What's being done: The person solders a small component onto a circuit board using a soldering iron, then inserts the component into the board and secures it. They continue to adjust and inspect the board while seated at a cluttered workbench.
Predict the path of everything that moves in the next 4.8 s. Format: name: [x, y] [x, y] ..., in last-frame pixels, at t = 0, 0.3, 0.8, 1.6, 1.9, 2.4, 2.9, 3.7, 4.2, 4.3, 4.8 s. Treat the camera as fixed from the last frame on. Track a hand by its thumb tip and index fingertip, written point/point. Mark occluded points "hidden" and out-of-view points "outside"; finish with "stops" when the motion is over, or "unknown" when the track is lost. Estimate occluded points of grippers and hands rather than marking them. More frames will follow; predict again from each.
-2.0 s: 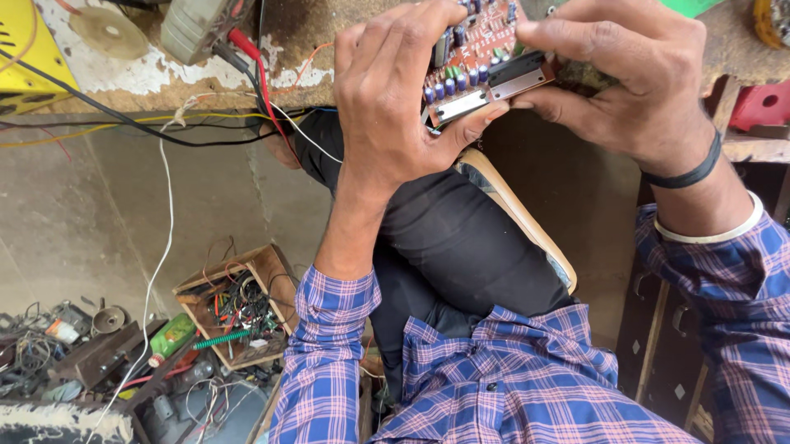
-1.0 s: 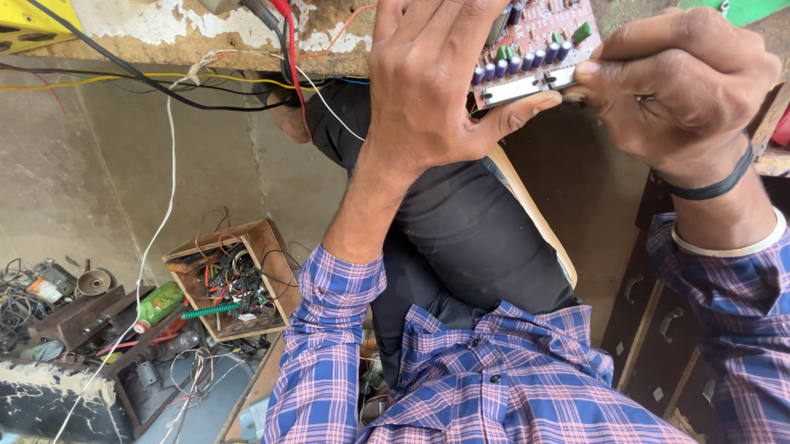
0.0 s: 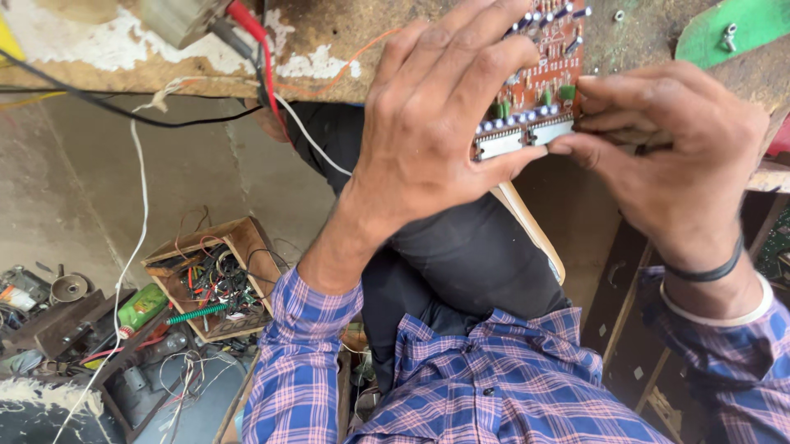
red-brown circuit board with capacitors: [521, 72] [528, 70] [530, 75] [526, 85] [551, 79] [539, 90] [540, 88] [535, 95] [534, 118] [538, 114] [535, 101]
left hand: [525, 149]/[527, 52] [509, 149]/[520, 59] [503, 148]/[516, 57] [525, 168]/[530, 60] [520, 174]/[546, 31] [535, 169]/[542, 38] [531, 164]/[537, 42] [529, 180]/[536, 38] [551, 177]/[562, 26] [546, 177]/[559, 32] [546, 162]/[548, 27]
right hand: [559, 132]/[589, 76] [560, 141]/[592, 90] [565, 147]/[597, 104] [559, 152]/[589, 95] [584, 139]/[619, 77] [559, 152]/[610, 72] [553, 150]/[609, 67] [550, 167]/[600, 63] [554, 180]/[590, 79] [558, 177]/[595, 78] [557, 168]/[590, 68]

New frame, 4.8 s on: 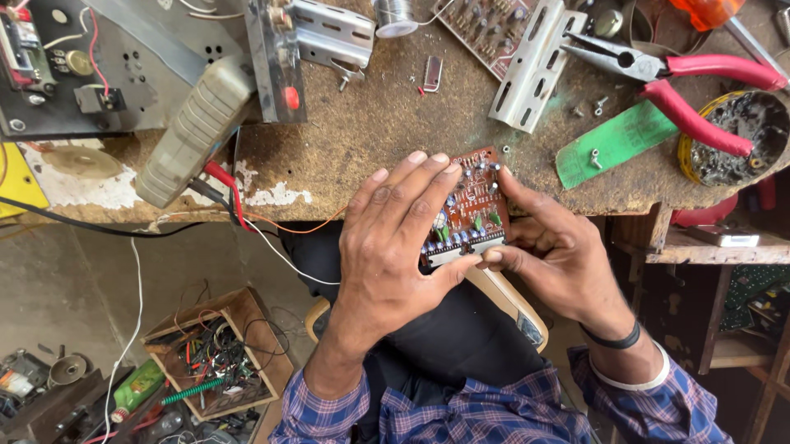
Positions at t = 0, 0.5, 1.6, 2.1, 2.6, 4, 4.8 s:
right hand: [493, 253]/[505, 173] [489, 255]/[500, 174] [488, 251]/[501, 171] [495, 251]/[516, 178] [498, 249]/[514, 215] [493, 241]/[509, 216] [491, 236]/[509, 216]

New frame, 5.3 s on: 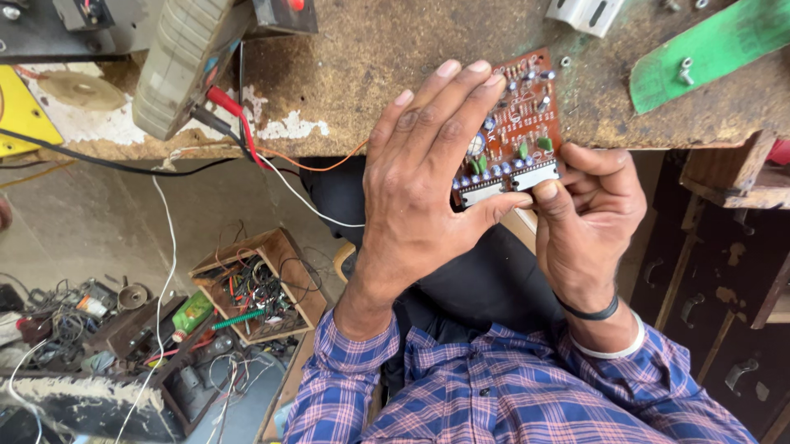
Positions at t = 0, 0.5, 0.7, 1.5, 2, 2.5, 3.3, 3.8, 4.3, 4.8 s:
red-brown circuit board with capacitors: [506, 126] [502, 129] [508, 128] [507, 137] [494, 156] [488, 114] [486, 100] [479, 121] [477, 132] [489, 154]
left hand: [527, 204]/[489, 84] [522, 196]/[484, 90] [524, 195]/[493, 80] [517, 203]/[492, 93] [504, 214]/[484, 101] [500, 175]/[486, 49] [498, 164]/[482, 19] [493, 180]/[478, 42] [488, 192]/[478, 61] [512, 213]/[489, 78]
right hand: [543, 181]/[566, 160] [543, 181]/[566, 157] [549, 181]/[574, 172] [543, 193]/[525, 199] [522, 223]/[511, 216] [521, 262]/[541, 257] [521, 243]/[530, 246] [524, 220]/[527, 224] [552, 241]/[550, 248] [531, 251]/[528, 256]

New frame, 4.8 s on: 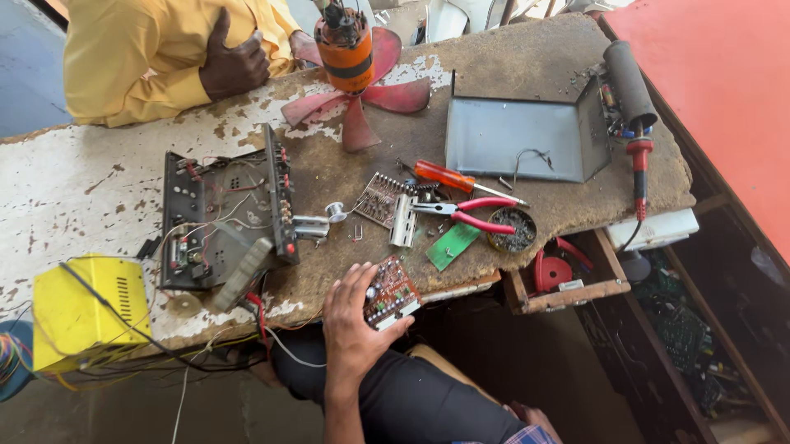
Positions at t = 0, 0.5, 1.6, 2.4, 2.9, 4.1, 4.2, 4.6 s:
slotted metal heat sink: [402, 221] [402, 221] [402, 221] [402, 221] [402, 221] [402, 223] [402, 225] [397, 206]
right hand: [495, 397]/[500, 407] [475, 348]/[480, 360] [419, 302]/[420, 323] [416, 316]/[419, 333] [444, 270]/[441, 250] [402, 248]/[387, 193] [404, 254]/[390, 196] [394, 240]/[390, 177]

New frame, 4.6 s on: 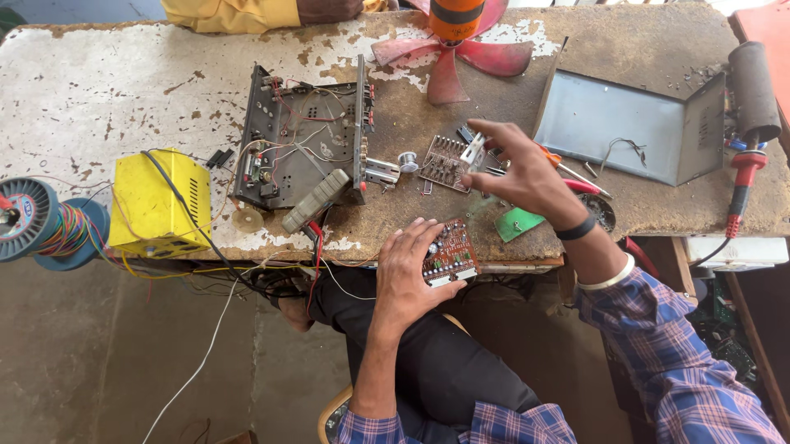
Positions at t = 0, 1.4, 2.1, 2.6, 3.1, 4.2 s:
slotted metal heat sink: [474, 153] [452, 288] [450, 290] [449, 293] [453, 294] [454, 299]
left hand: [461, 285]/[438, 223] [459, 280]/[436, 225] [423, 284]/[435, 227] [422, 289]/[431, 233] [431, 309]/[441, 300] [436, 299]/[445, 295]
right hand: [464, 187]/[472, 122] [473, 292]/[455, 274] [470, 287]/[453, 278] [470, 285]/[451, 280] [473, 286]/[453, 280] [484, 281]/[472, 280]

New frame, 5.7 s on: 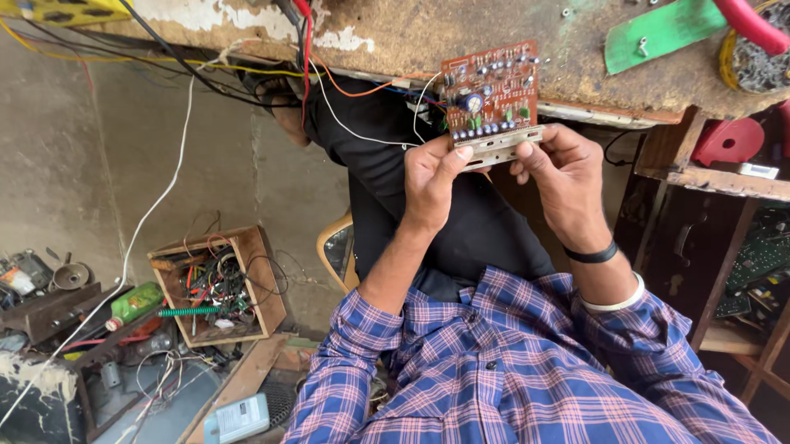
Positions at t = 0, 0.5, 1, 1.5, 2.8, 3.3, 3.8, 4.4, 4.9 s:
red-brown circuit board with capacitors: [491, 91] [495, 90] [494, 94] [488, 94] [493, 92] [499, 97] [501, 100] [511, 95] [514, 101]
left hand: [462, 149]/[481, 143] [447, 147]/[478, 140] [480, 152]/[487, 141] [480, 147]/[486, 138] [481, 147]/[488, 138] [489, 146]/[494, 140] [489, 148]/[496, 142] [495, 143]/[500, 138] [478, 151]/[481, 143]
right hand: [522, 145]/[519, 141] [512, 153]/[532, 114] [517, 152]/[529, 127] [629, 81]/[637, 73] [516, 144]/[523, 144] [512, 146]/[515, 144] [512, 156]/[515, 150] [522, 157]/[531, 149] [522, 169]/[541, 159]

